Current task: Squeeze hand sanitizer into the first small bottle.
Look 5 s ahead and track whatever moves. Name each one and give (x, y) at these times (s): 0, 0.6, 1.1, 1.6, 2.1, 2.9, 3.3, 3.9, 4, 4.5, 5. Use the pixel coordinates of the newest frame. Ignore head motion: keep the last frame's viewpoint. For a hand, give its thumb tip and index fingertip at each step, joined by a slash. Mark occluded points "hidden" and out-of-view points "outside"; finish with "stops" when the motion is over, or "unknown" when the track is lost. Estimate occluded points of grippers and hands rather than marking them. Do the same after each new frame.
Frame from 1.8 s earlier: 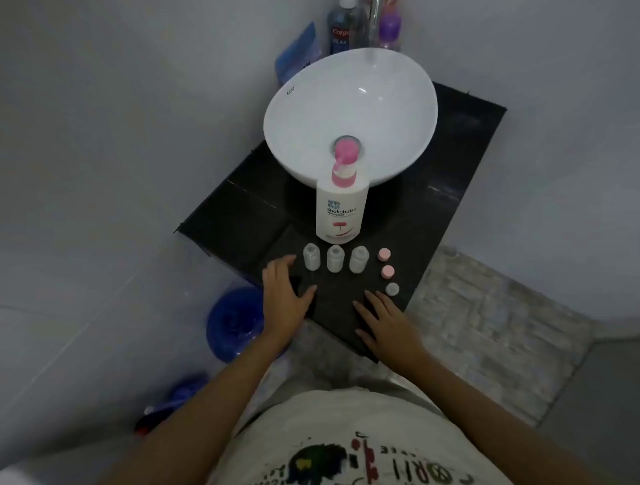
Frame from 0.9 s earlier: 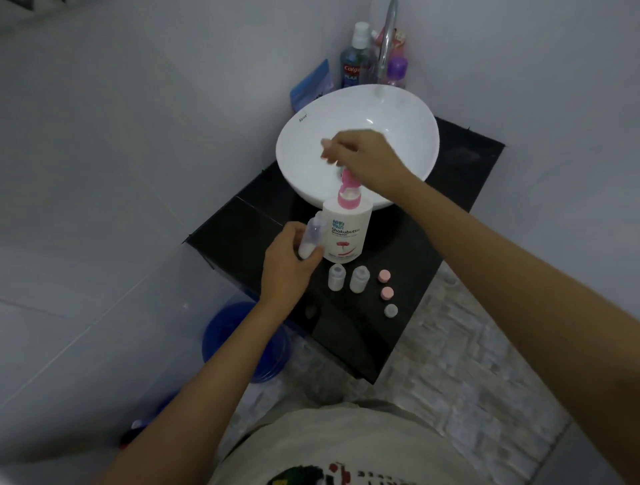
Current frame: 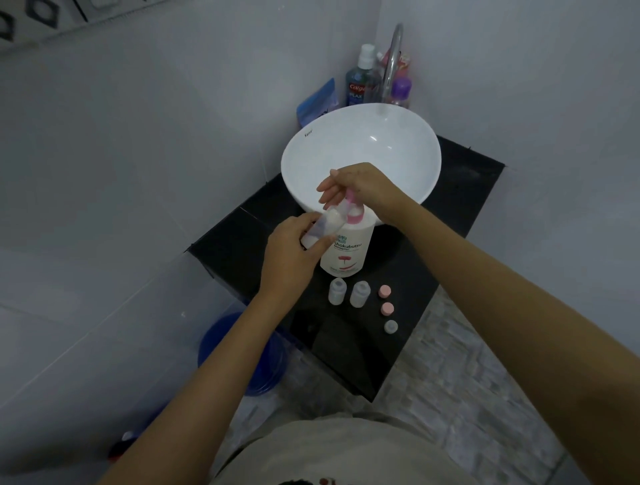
left hand: (334, 232)/(325, 211) (328, 228)/(322, 212) (325, 229)/(319, 207) (320, 229)/(317, 204) stops

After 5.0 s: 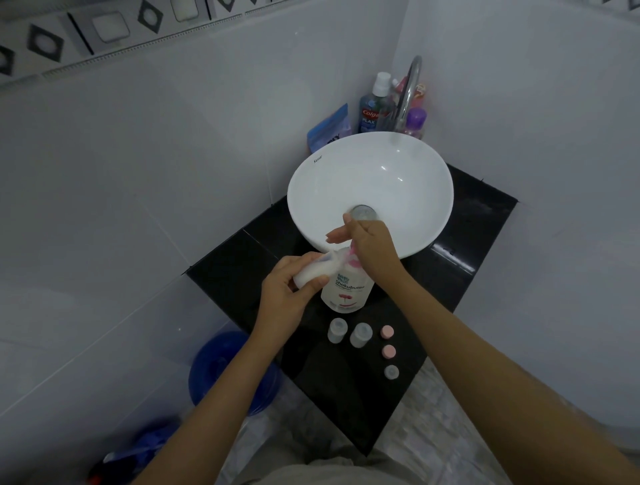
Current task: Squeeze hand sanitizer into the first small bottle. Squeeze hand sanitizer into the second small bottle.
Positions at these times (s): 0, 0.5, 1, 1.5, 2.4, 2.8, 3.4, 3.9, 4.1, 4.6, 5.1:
small clear plastic bottle: (319, 269) (320, 269) (320, 268) (324, 271) (312, 326) stops
small clear plastic bottle: (337, 331) (337, 331) (337, 331) (337, 331) (337, 331) (337, 331) (326, 286) (327, 272) (328, 269) (323, 266) (319, 266)
left hand: (324, 276)/(320, 251) (323, 277)/(319, 253) (323, 275)/(320, 251) (336, 283)/(329, 255) (317, 338)/(318, 319) (342, 339)/(337, 301) (338, 298)/(332, 275) (339, 278)/(333, 250) (340, 276)/(335, 245) (338, 268)/(331, 242) (336, 272)/(328, 243)

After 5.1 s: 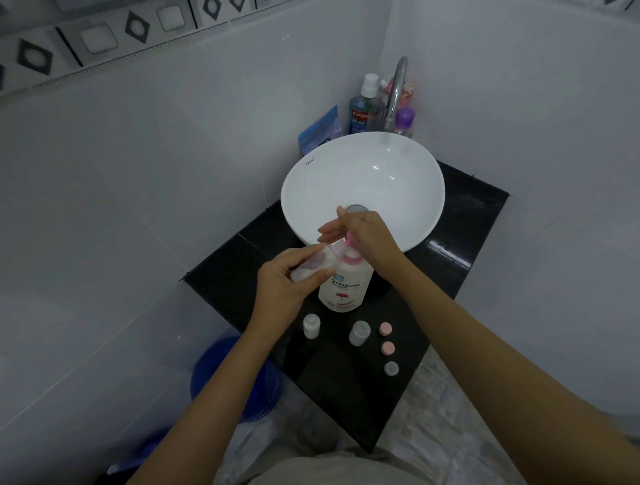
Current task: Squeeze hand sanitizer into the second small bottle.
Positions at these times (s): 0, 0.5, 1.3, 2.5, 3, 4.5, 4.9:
small clear plastic bottle: (313, 265) (313, 264) (314, 265) (314, 260) (312, 260) (333, 306) (335, 325)
left hand: (330, 271)/(322, 242) (327, 270)/(321, 240) (327, 274)/(322, 247) (328, 268)/(324, 239) (327, 267)/(323, 239) (342, 317)/(337, 288) (341, 332)/(340, 312)

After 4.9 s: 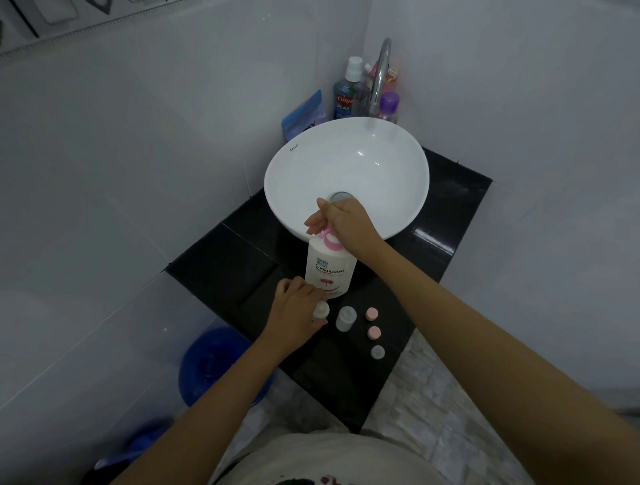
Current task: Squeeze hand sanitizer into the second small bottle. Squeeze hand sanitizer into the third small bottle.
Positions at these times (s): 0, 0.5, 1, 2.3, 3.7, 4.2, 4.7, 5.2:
small clear plastic bottle: (346, 319) (346, 319) (348, 317) (302, 253) (297, 244) stops
left hand: (327, 318)/(326, 298) (333, 321)/(332, 298) (355, 326)/(344, 298) (316, 256)/(308, 231) (314, 248)/(309, 228) stops

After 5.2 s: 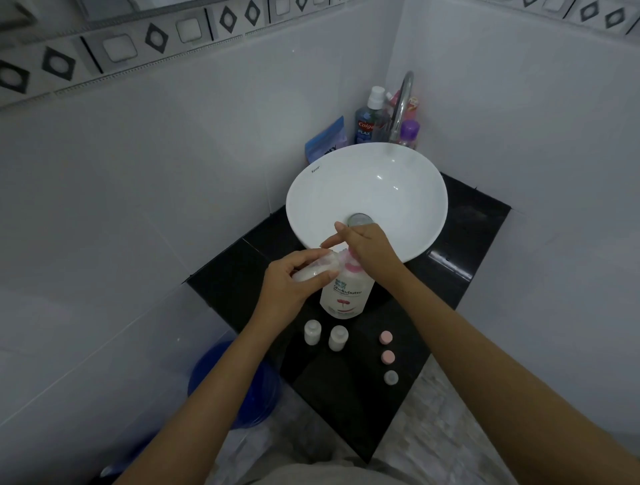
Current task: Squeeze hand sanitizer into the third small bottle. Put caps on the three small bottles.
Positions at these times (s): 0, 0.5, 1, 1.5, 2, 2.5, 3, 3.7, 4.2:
small clear plastic bottle: (318, 267) (318, 265) (321, 266) (322, 265) (312, 268) (322, 325) (328, 353) (326, 354) (328, 348)
small pink cap: (386, 338) (386, 338) (386, 338) (386, 338) (386, 338) (386, 338) (377, 338) (363, 337) (363, 338)
left hand: (334, 271)/(329, 249) (335, 271)/(331, 248) (334, 271)/(329, 247) (331, 271)/(328, 246) (319, 274)/(316, 249) (328, 334)/(329, 308) (330, 356)/(331, 334) (330, 356)/(338, 339) (334, 350)/(341, 331)
right hand: (337, 224)/(323, 242) (339, 222)/(324, 241) (338, 214)/(326, 234) (338, 228)/(326, 235) (340, 226)/(335, 225) (401, 282)/(398, 277) (379, 334)/(388, 330) (367, 345)/(362, 326) (364, 337)/(364, 326)

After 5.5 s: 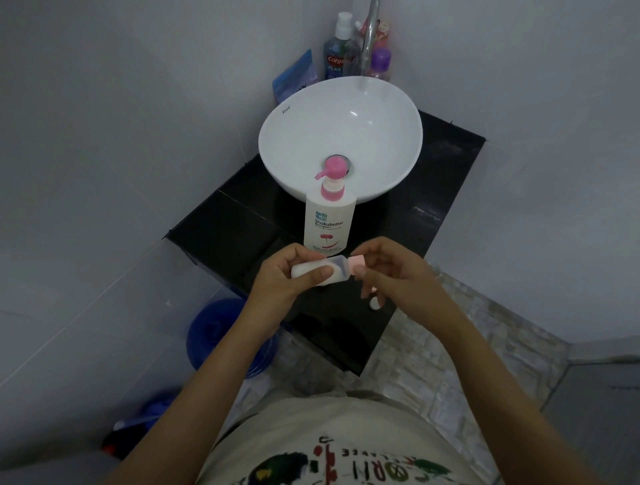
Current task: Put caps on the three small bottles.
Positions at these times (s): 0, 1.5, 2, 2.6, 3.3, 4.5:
small clear plastic bottle: (324, 272) (324, 272) (324, 272) (322, 268) (308, 269) (318, 268)
small clear plastic bottle: (320, 272) (363, 262) (347, 274) stops
small pink cap: (356, 265) (376, 248) (352, 264) stops
small pink cap: (372, 285) (372, 285) (372, 285) (372, 285) (376, 265) (356, 257)
left hand: (328, 270)/(325, 260) (321, 273)/(316, 253) (325, 274)/(324, 246) (327, 271)/(323, 254) (309, 265)/(306, 247) (330, 265)/(331, 253)
right hand: (355, 262)/(353, 260) (372, 247)/(371, 241) (348, 264)/(348, 254) (363, 276)/(370, 254) (374, 261)/(377, 259) (356, 260)/(358, 251)

